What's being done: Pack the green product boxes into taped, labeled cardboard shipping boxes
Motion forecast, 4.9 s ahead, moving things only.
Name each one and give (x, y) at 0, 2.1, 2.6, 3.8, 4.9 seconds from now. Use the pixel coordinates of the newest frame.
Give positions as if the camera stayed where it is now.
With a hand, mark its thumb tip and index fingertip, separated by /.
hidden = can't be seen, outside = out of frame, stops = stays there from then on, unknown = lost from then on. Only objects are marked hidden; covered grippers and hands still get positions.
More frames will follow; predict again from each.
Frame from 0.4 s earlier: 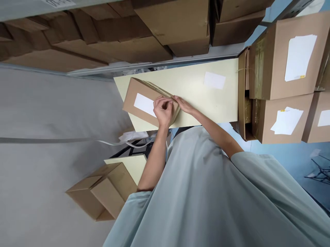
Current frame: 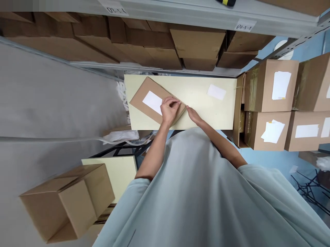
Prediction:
small taped cardboard shipping box: (156, 103) (179, 104) (174, 104) (179, 101) (173, 100)
left hand: (179, 102)/(179, 102) (163, 98)/(163, 96) (167, 107)/(167, 107) (167, 103)/(166, 101) (142, 103)/(141, 97)
right hand: (185, 104)/(182, 107) (196, 98)/(201, 98) (196, 103)/(197, 97) (197, 100)/(199, 104) (206, 110)/(207, 106)

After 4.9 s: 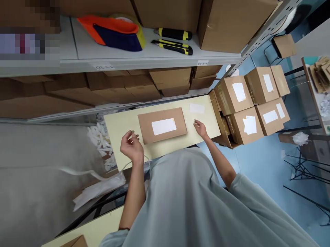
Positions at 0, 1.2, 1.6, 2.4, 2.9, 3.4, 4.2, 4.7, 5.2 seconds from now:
white shipping label with yellow corner: (197, 108) (198, 107) (200, 106) (190, 109) (193, 110) (185, 130) (154, 127) (130, 145) (112, 160)
left hand: (133, 134)/(131, 130) (191, 109)/(189, 109) (196, 104)/(193, 107) unknown
right hand: (194, 124)/(193, 121) (204, 107)/(202, 108) (201, 107)/(199, 108) (196, 111)/(191, 105) (196, 110)/(192, 104) unknown

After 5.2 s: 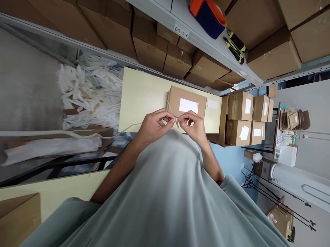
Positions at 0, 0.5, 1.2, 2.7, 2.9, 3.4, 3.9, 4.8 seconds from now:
white shipping label with yellow corner: (173, 113) (187, 111) (181, 107) (205, 108) (207, 113) (194, 117) (192, 111) (187, 107)
white label backing paper: hidden (80, 66) (58, 90) hidden hidden hidden hidden hidden
left hand: (175, 121)/(173, 122) (76, 75)/(65, 70) (182, 113)/(176, 117) (208, 114)/(199, 116) (203, 116)/(196, 118) (189, 113)/(184, 110) (183, 106)/(178, 106) (178, 102)/(177, 103)
right hand: (177, 118)/(176, 122) (196, 115)/(196, 118) (179, 122)/(178, 124) (212, 115)/(208, 119) (210, 115)/(208, 118) (205, 125)/(203, 128) (202, 110)/(201, 113) (196, 106)/(197, 108)

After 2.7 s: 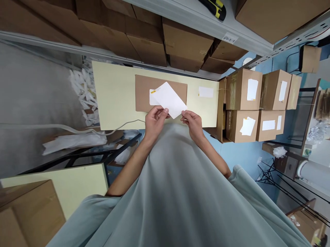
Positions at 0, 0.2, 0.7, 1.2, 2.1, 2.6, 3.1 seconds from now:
white shipping label with yellow corner: (170, 100) (177, 106) (157, 114) (160, 105) (163, 99) stops
left hand: (170, 109)/(165, 112) (169, 111)/(168, 113) (150, 109)/(147, 105) (146, 100)/(141, 100) (150, 94)/(150, 95) (150, 95)/(150, 95) (157, 103)/(150, 96)
right hand: (181, 110)/(181, 115) (180, 109)/(180, 113) (170, 123)/(172, 128) (172, 103)/(175, 107) (176, 98)/(177, 100) (176, 98)/(177, 100) (173, 101)/(176, 100)

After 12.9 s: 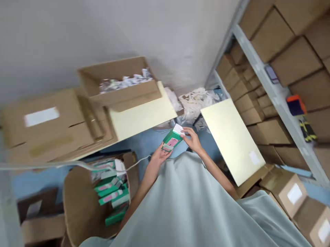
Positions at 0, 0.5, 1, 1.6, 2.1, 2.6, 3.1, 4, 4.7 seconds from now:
green and pink product box: (173, 139) (213, 132) (223, 127) (229, 119) (228, 119) (240, 125) (238, 124) (241, 121) (240, 121)
left hand: (164, 142)/(164, 142) (205, 129)/(205, 129) (217, 122)/(217, 125) (222, 115)/(223, 119) (227, 110)/(222, 113) unknown
right hand: (180, 136)/(180, 134) (227, 136)/(227, 128) (236, 131)/(235, 124) (242, 115)/(241, 117) (238, 124)/(239, 123) (246, 131)/(246, 130) (251, 127)/(251, 122) (257, 117)/(252, 118) (252, 112)/(249, 116)

